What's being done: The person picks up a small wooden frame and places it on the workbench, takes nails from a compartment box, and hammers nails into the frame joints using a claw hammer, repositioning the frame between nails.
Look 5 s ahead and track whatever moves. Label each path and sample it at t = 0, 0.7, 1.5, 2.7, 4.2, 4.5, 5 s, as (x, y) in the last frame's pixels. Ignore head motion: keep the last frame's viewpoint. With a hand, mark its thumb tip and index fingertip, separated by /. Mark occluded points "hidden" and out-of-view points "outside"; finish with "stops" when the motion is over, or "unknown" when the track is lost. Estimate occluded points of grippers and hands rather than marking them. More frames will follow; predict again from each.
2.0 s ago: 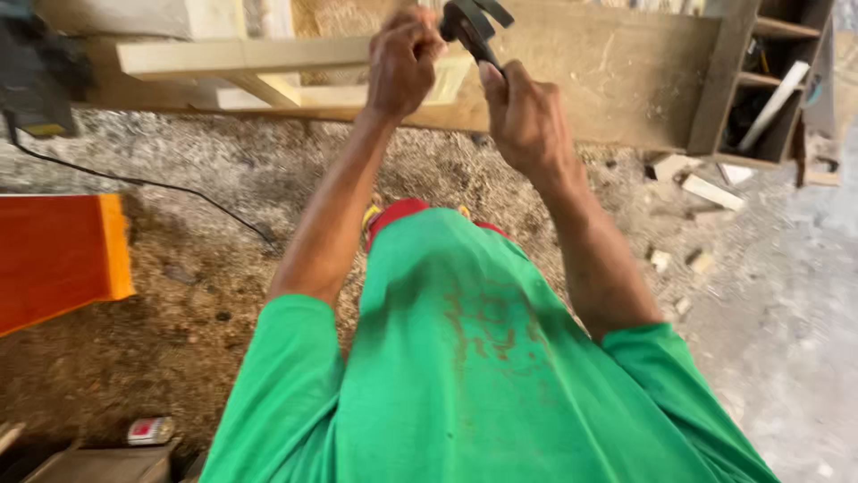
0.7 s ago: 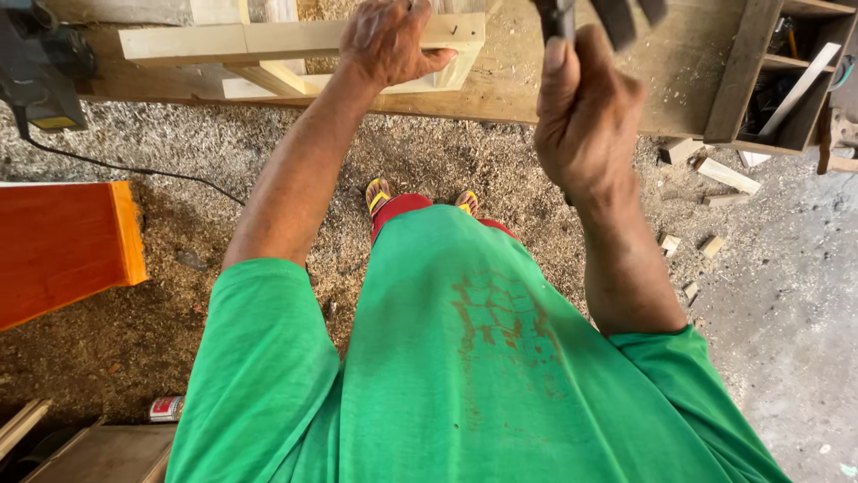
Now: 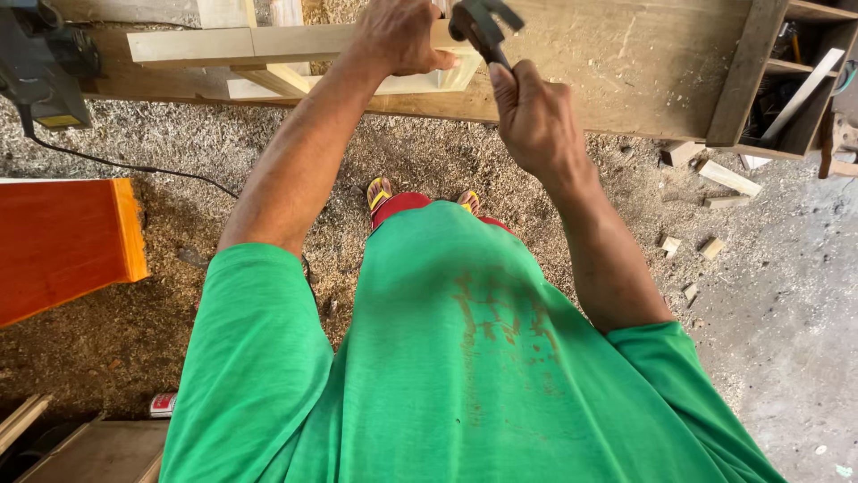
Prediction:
black claw hammer: (499, 62) (502, 55) (551, 62) (685, 91) (548, 95) (510, 104) (518, 109)
small pale wooden frame: (306, 51) (308, 47) (308, 49) (328, 70) (324, 88) (330, 89) (334, 95)
left hand: (452, 68)/(429, 25) (456, 61)/(435, 18) (454, 68)/(427, 35) (463, 83)/(439, 50) (457, 97)/(432, 66) (464, 92)/(438, 66) (472, 102)/(439, 70)
right hand: (502, 65)/(513, 92) (500, 65)/(513, 87) (565, 110)/(549, 118) (615, 121)/(600, 95) (539, 113)/(533, 126) (506, 105)/(515, 122) (515, 113)/(521, 135)

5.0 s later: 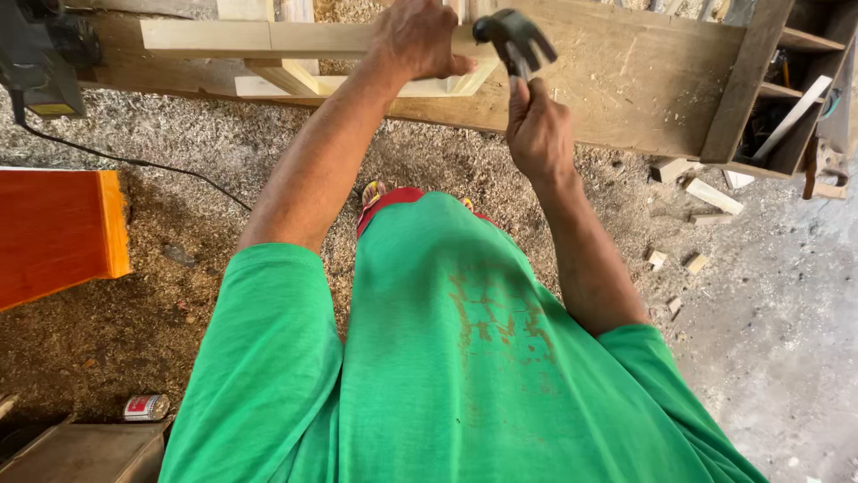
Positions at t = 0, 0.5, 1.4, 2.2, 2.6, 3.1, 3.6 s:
black claw hammer: (520, 74) (507, 181) (423, 169) (366, 158) (352, 163) (335, 156) (320, 149)
small pale wooden frame: (319, 47) (350, 126) stops
bunch of nails: hidden (488, 178) (409, 176) hidden hidden hidden hidden
right hand: (518, 77)/(523, 105) (500, 165)/(481, 141) (414, 164)/(390, 143) (349, 145)/(366, 167) (342, 147)/(351, 172) (319, 144)/(336, 162) (314, 149)/(332, 160)

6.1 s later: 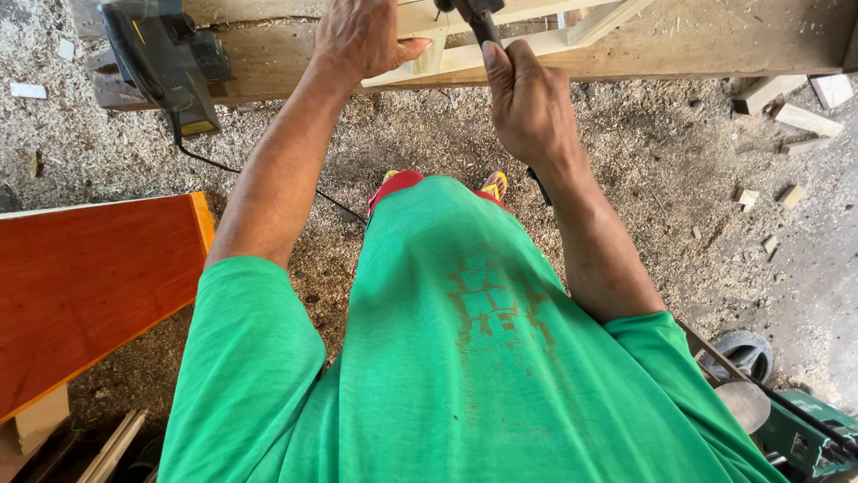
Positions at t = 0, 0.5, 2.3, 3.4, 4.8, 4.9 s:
black claw hammer: (496, 56) (695, 60) (480, 52) (641, 36) (508, 76) (506, 83)
small pale wooden frame: (499, 21) (503, 14) hidden (503, 5) outside outside
right hand: (493, 52)/(500, 83) (652, 84)/(603, 93) (493, 48)/(495, 83) (603, 55)/(569, 64) (499, 54)/(476, 35) (500, 69)/(473, 42)

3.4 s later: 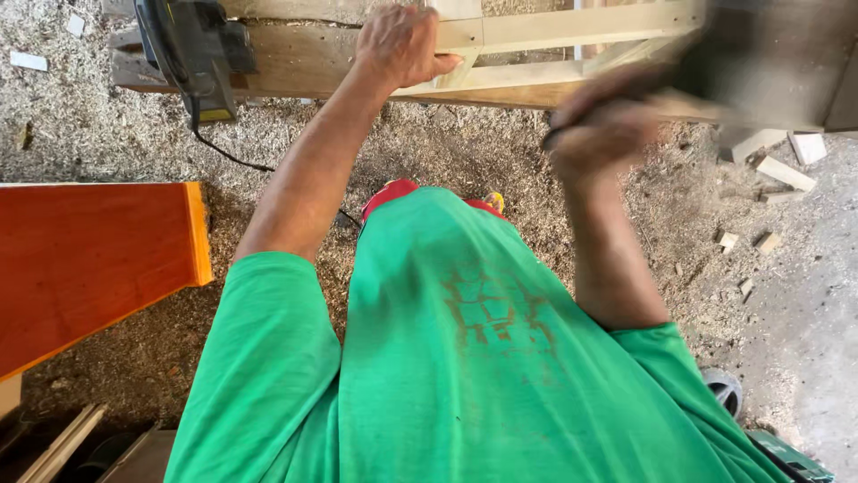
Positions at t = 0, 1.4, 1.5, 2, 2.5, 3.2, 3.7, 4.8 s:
black claw hammer: (650, 81) (525, 102) (521, 109) (509, 88) (485, 94) (517, 83) (497, 58) (473, 65)
small pale wooden frame: (530, 38) (490, 10) stops
steel nail: hidden hidden hidden hidden (409, 32) (430, 5) (434, 6) hidden
right hand: (615, 92)/(582, 98) (519, 81)/(499, 61) (517, 94)/(493, 67) (498, 84)/(475, 57) (492, 67)/(472, 86) (524, 53)/(506, 86) (500, 58)/(494, 85) (486, 48)/(486, 86)

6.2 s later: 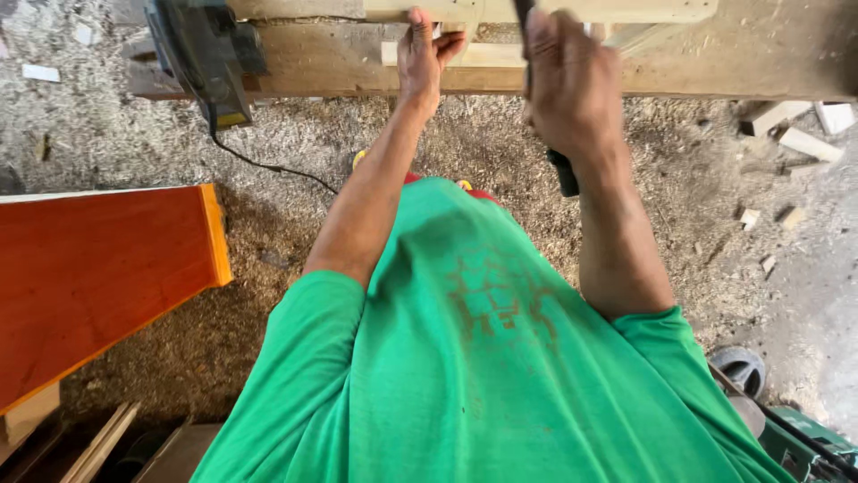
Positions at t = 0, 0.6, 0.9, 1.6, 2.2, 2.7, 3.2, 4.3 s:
black claw hammer: (536, 60) (571, 35) (515, 34) (556, 15) outside (545, 26) (689, 75) (711, 89)
small pale wooden frame: (536, 19) (538, 9) (546, 2) (545, 0) outside outside (525, 0) (538, 44)
left hand: outside outside/(449, 1) outside/(451, 2) outside outside (429, 5)/(440, 18) outside/(521, 11) outside
right hand: (543, 23)/(528, 57) (583, 15)/(568, 61) (519, 29)/(518, 61) (582, 8)/(563, 58) (678, 7)/(613, 42) (558, 8)/(545, 62) (716, 49)/(659, 95) (744, 68)/(682, 110)

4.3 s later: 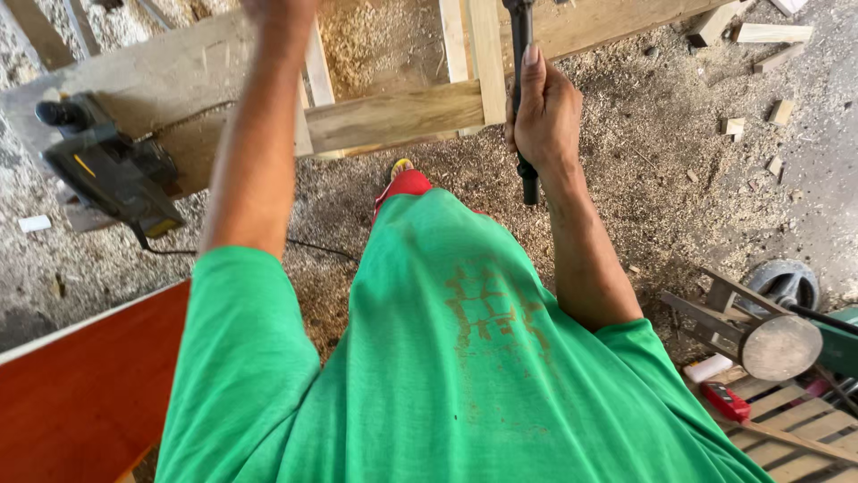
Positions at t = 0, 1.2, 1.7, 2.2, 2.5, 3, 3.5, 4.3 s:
black claw hammer: (523, 78) outside (550, 14) (539, 46) (521, 36) (483, 66) (426, 100) (402, 99)
small pale wooden frame: (395, 74) (440, 10) (452, 25) stops
steel nail: hidden hidden hidden hidden hidden (317, 77) (319, 69) (321, 57)
left hand: (336, 6)/outside (395, 67)/(424, 7) (518, 41)/(513, 30) (516, 76)/(513, 64) (500, 75)/(494, 64) (333, 66)/(327, 64) (295, 60)/(294, 61) (319, 53)/(320, 48)
right hand: (534, 55)/(513, 100) outside/(510, 8) outside (530, 49)/(482, 38) (514, 42)/(469, 30) (466, 63)/(457, 66) (404, 78)/(422, 114) (390, 86)/(413, 123)

